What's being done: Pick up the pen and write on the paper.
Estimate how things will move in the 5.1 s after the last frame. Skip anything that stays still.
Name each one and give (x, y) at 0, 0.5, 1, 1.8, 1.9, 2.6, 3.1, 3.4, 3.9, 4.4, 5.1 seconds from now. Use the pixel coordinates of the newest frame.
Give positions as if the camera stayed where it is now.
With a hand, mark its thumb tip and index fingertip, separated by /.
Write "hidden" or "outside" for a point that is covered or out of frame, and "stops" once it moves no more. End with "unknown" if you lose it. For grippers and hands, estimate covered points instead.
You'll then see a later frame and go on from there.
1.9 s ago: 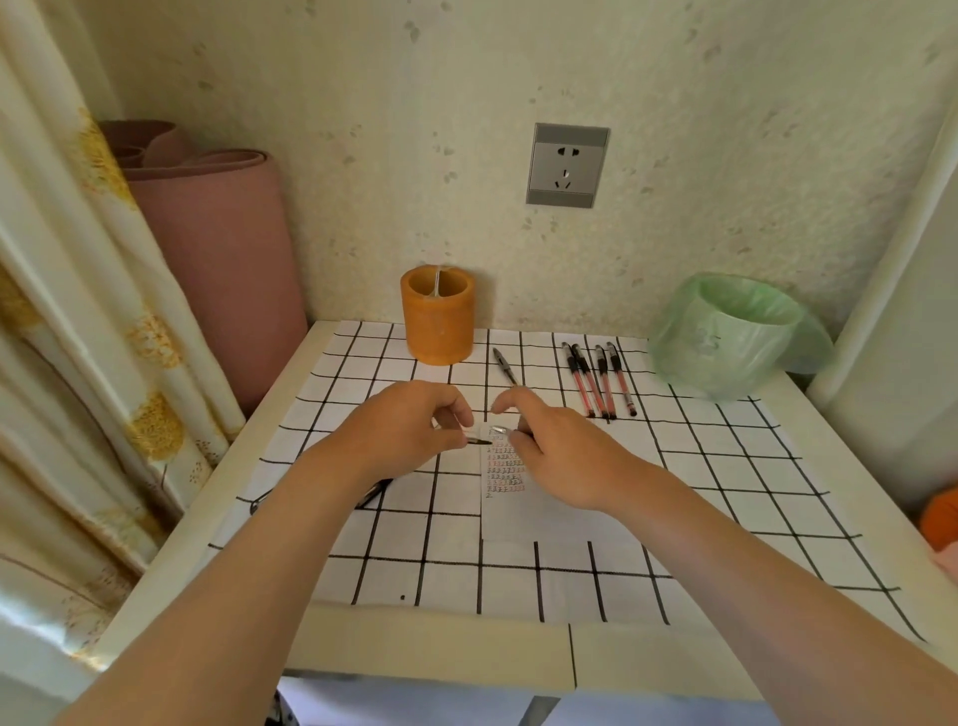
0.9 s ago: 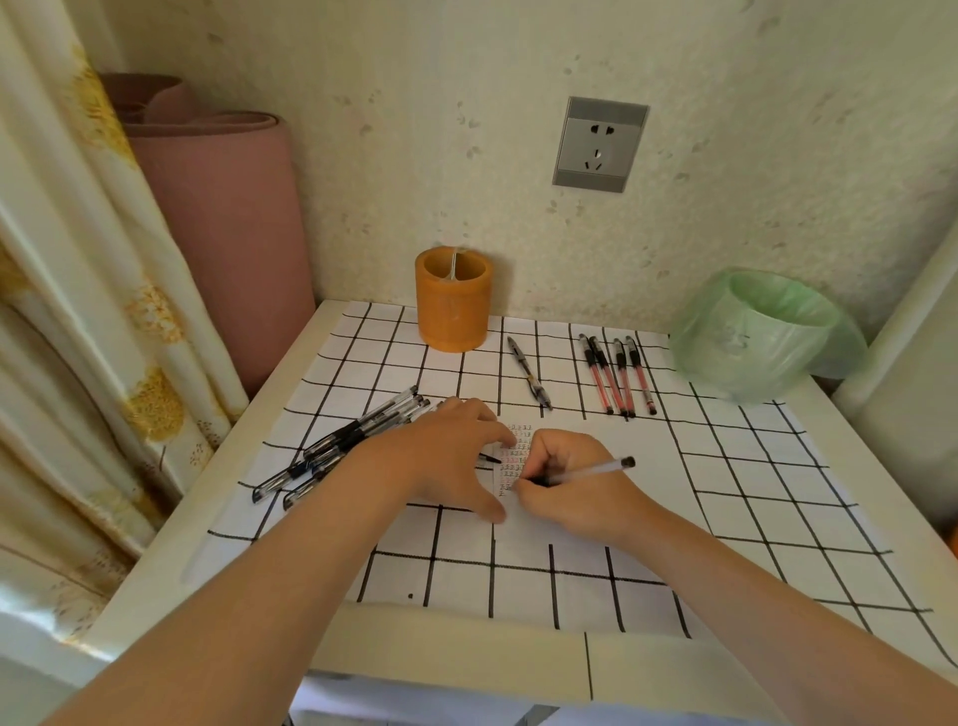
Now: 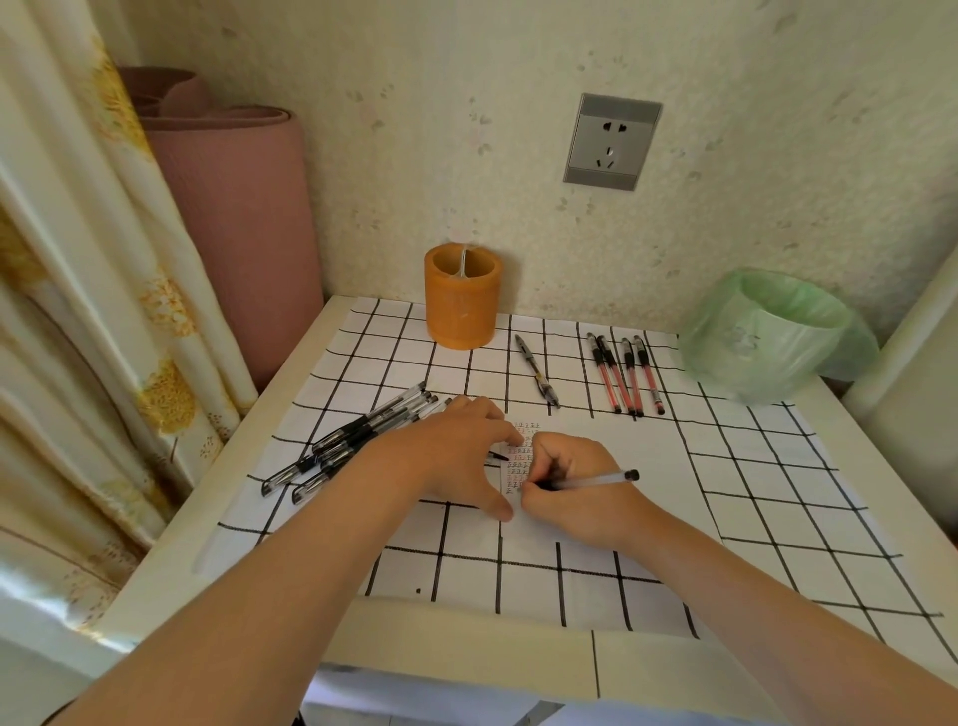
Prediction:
black gel pen: (581, 482) (582, 481) (583, 482) (584, 458) (591, 458) (576, 447) (578, 475) (583, 459) (733, 393) (818, 233) hidden
clear pen cap with black clip: (497, 455) (498, 455) (498, 455) (491, 453) (492, 453) (511, 438) (555, 487) hidden hidden hidden hidden
left hand: (513, 510)/(528, 429) (512, 510)/(527, 429) (512, 511)/(527, 431) (486, 454)/(501, 421) (489, 450)/(499, 439) (529, 445)/(528, 437) (566, 473)/(550, 497) (565, 453)/(559, 466) (651, 375)/(649, 384) (669, 455)/(647, 383) (651, 416)/(637, 367)
right hand: (523, 488)/(535, 487) (524, 490)/(534, 490) (523, 493)/(534, 492) (590, 420)/(558, 391) (583, 419)/(568, 390) (559, 450)/(544, 438) (530, 488)/(602, 492) (538, 468)/(563, 459) (718, 390)/(711, 400) (815, 235)/(805, 224) (723, 287)/(709, 285)

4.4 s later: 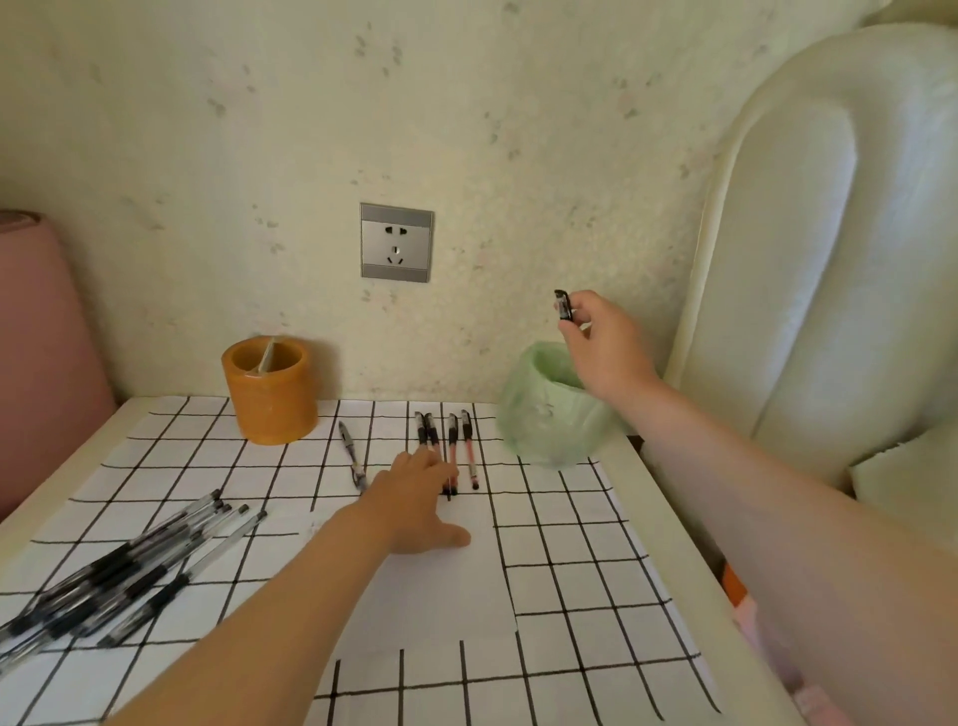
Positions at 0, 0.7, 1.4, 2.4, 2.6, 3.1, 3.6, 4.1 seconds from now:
black gel pen: (186, 578) (186, 578) (175, 586) (308, 541) (339, 543) (351, 544) (383, 511) (387, 563)
clear pen cap with black clip: hidden hidden hidden hidden hidden (282, 551) (272, 589) (277, 588)
left hand: (473, 533)/(459, 460) (452, 497)/(443, 446) (151, 583)/(138, 583) (253, 550)/(254, 545) (292, 546)/(296, 540) (280, 550)/(280, 541) (254, 580)/(281, 559) (291, 623)/(318, 523)
right hand: (564, 319)/(557, 310) (504, 366)/(497, 364) (200, 551)/(176, 551) (257, 553)/(260, 542) (304, 546)/(307, 549) (317, 544)/(306, 516) (318, 549)/(309, 529) (316, 595)/(320, 591)

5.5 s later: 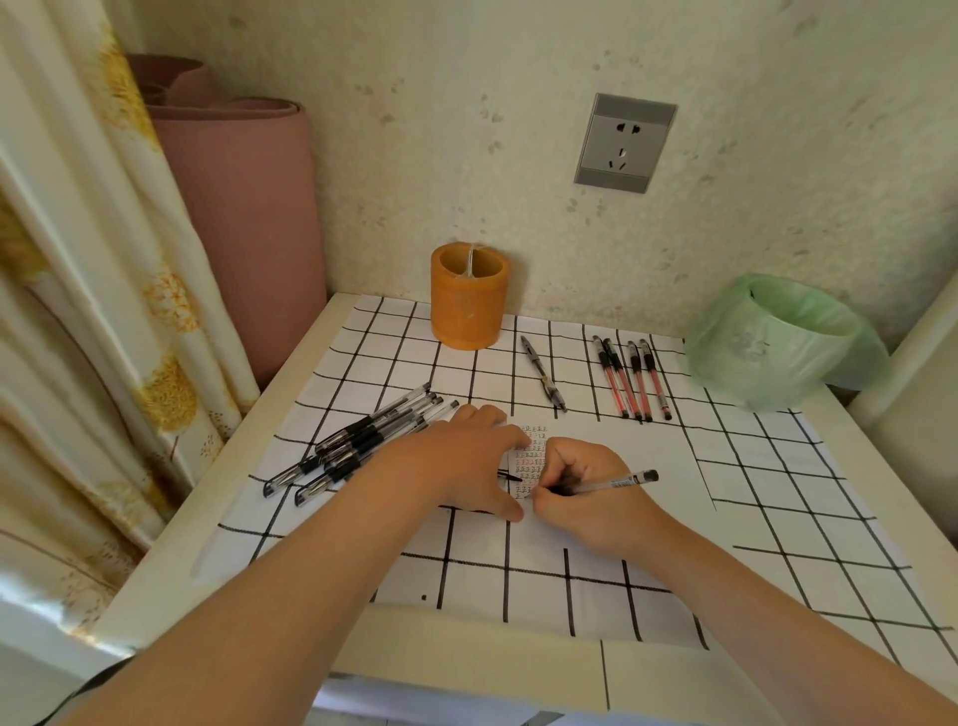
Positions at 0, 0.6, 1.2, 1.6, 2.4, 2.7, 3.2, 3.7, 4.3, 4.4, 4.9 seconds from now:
black gel pen: (596, 485) (597, 491) (599, 484) (617, 448) (580, 447) (568, 453) (576, 488) (608, 421) (801, 256) (804, 248) (764, 288)
clear pen cap with black clip: (509, 476) (509, 476) (509, 476) (504, 473) (517, 442) (531, 453) hidden hidden hidden hidden hidden
left hand: (519, 512)/(531, 431) (519, 511)/(531, 430) (519, 509)/(531, 431) (502, 479)/(517, 437) (504, 428)/(513, 433) (520, 440)/(529, 447) (564, 487)/(546, 508) (580, 373)/(581, 385) (658, 462)/(649, 399) (654, 469)/(642, 403) (653, 456)/(640, 404)
right hand: (535, 495)/(548, 496) (532, 498)/(545, 498) (532, 496)/(548, 495) (561, 445)/(551, 437) (565, 447)/(549, 433) (554, 453)/(534, 439) (535, 494)/(591, 502) (592, 425)/(594, 416) (797, 264)/(787, 260) (801, 252)/(792, 246) (769, 292)/(752, 278)

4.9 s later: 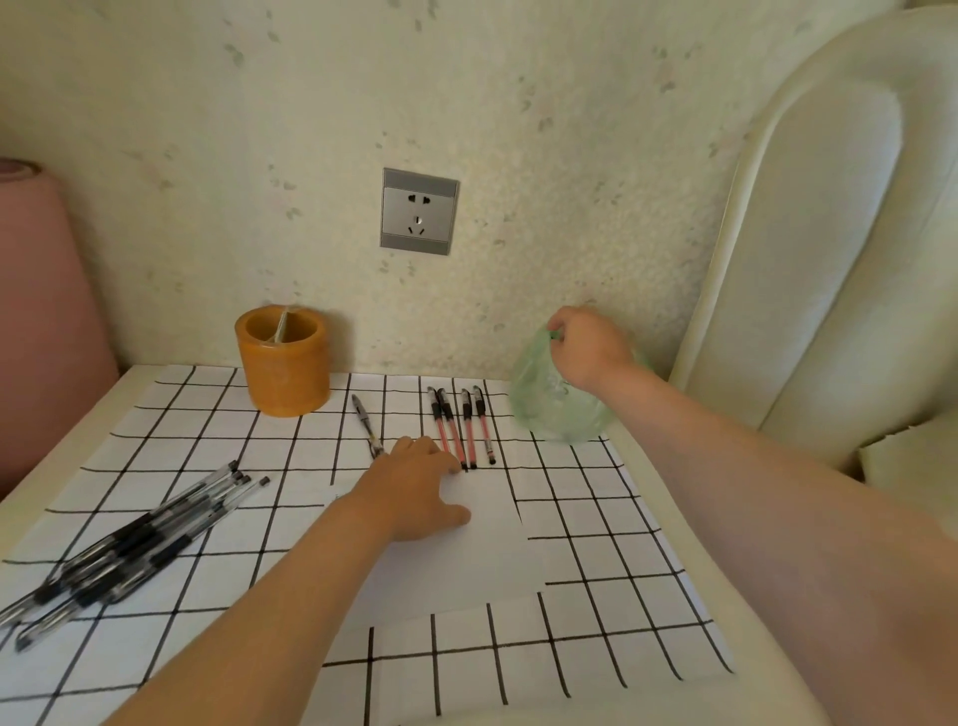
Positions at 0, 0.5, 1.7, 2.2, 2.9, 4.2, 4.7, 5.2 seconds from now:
black gel pen: (189, 539) (189, 539) (293, 493) (371, 502) (376, 502) (422, 484) (426, 536) (426, 540)
clear pen cap with black clip: hidden hidden hidden (316, 521) (326, 510) (285, 571) stops
left hand: (471, 505)/(463, 454) (373, 484)/(368, 471) (222, 504)/(226, 507) (329, 526)/(330, 519) (338, 519)/(336, 513) (304, 543)/(343, 485) (333, 599)/(350, 489) (335, 596)/(355, 491)
right hand: (563, 339)/(551, 327) (393, 411)/(385, 415) (261, 506)/(254, 493) (342, 515)/(354, 528) (349, 509)/(357, 519) (367, 502)/(347, 509) (353, 569)/(355, 567) (347, 569)/(353, 569)

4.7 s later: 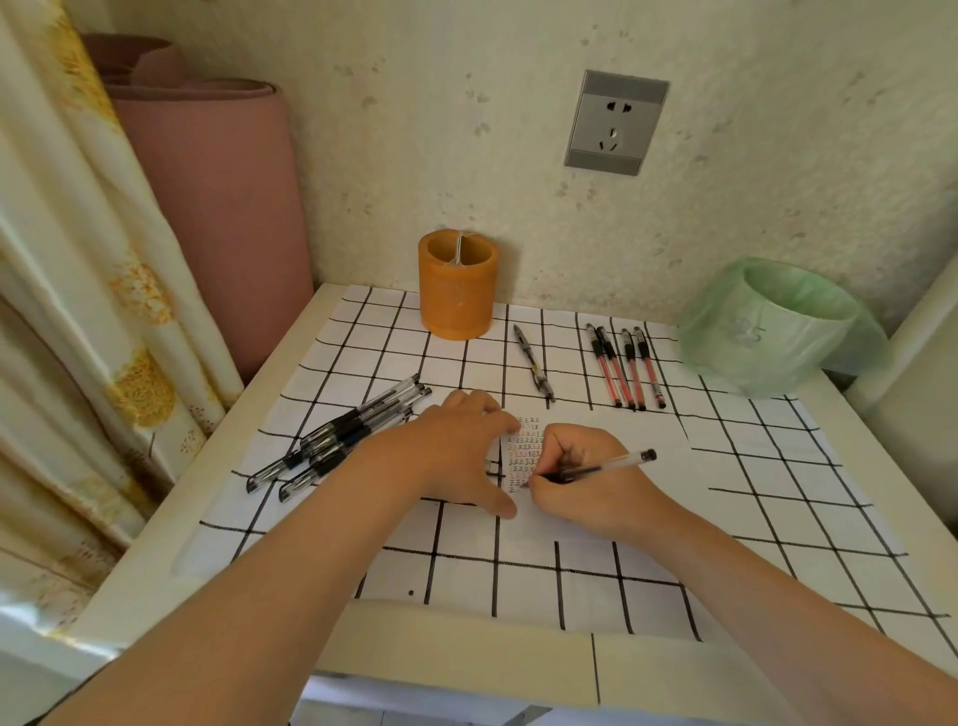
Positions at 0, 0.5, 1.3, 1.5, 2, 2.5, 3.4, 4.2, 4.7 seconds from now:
black gel pen: (591, 469) (590, 472) (593, 476) (592, 477) (594, 478) (594, 479) (597, 480) (611, 440) (600, 447)
left hand: (516, 509)/(523, 412) (517, 507)/(528, 415) (517, 506)/(528, 415) (517, 506)/(528, 415) (516, 507)/(527, 416) (515, 507)/(527, 415) (516, 507)/(526, 415) (487, 456)/(496, 395) (474, 460)/(481, 448)
right hand: (534, 485)/(541, 483) (529, 484)/(541, 485) (530, 489)/(543, 490) (531, 488)/(543, 489) (529, 491)/(543, 490) (529, 489)/(546, 486) (531, 489)/(545, 488) (559, 429)/(541, 412) (577, 415)/(558, 392)

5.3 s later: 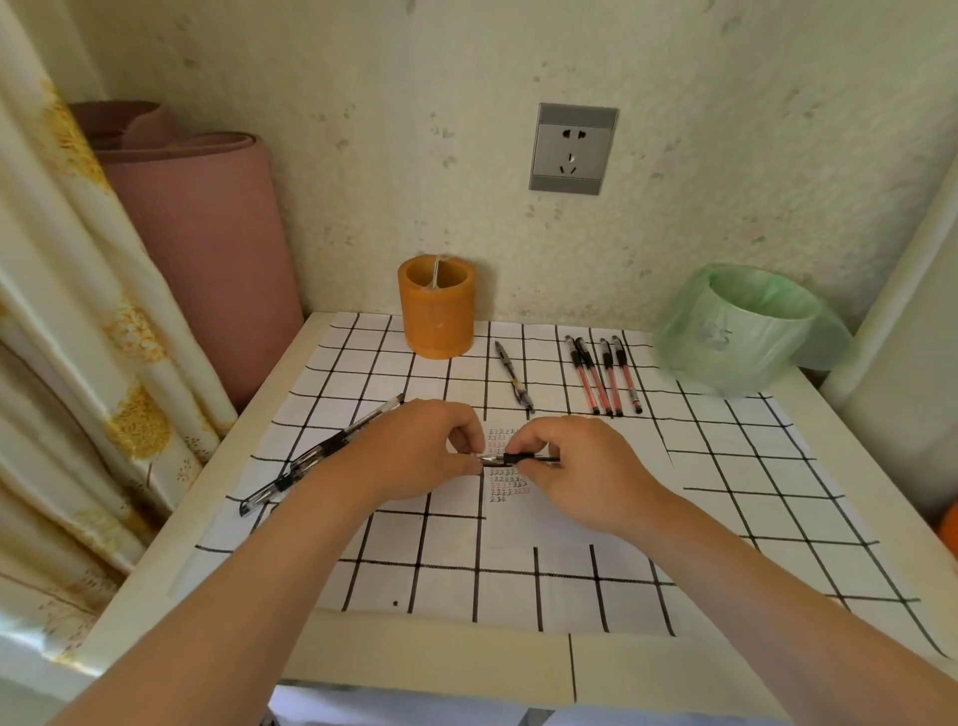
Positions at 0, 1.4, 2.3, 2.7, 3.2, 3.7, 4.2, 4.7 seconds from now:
black gel pen: (536, 458) (540, 354) (477, 363) (490, 379) stops
black gel pen: hidden hidden (367, 448) (358, 470) (406, 462) (496, 427) (533, 434) (551, 443)
clear pen cap with black clip: (493, 461) (518, 320) (471, 349) stops
left hand: (484, 464)/(482, 452) (418, 397)/(420, 380) (342, 464)/(350, 440) (353, 497)/(354, 459) (354, 475)/(362, 453) (425, 431)/(426, 389) (512, 428)/(512, 427) (514, 442)/(511, 439)
right hand: (519, 460)/(501, 451) (554, 376)/(548, 383) (473, 391)/(475, 363) (369, 461)/(367, 453) (425, 450)/(420, 458) (500, 424)/(488, 419) (525, 440)/(528, 449) (515, 440)/(514, 444)

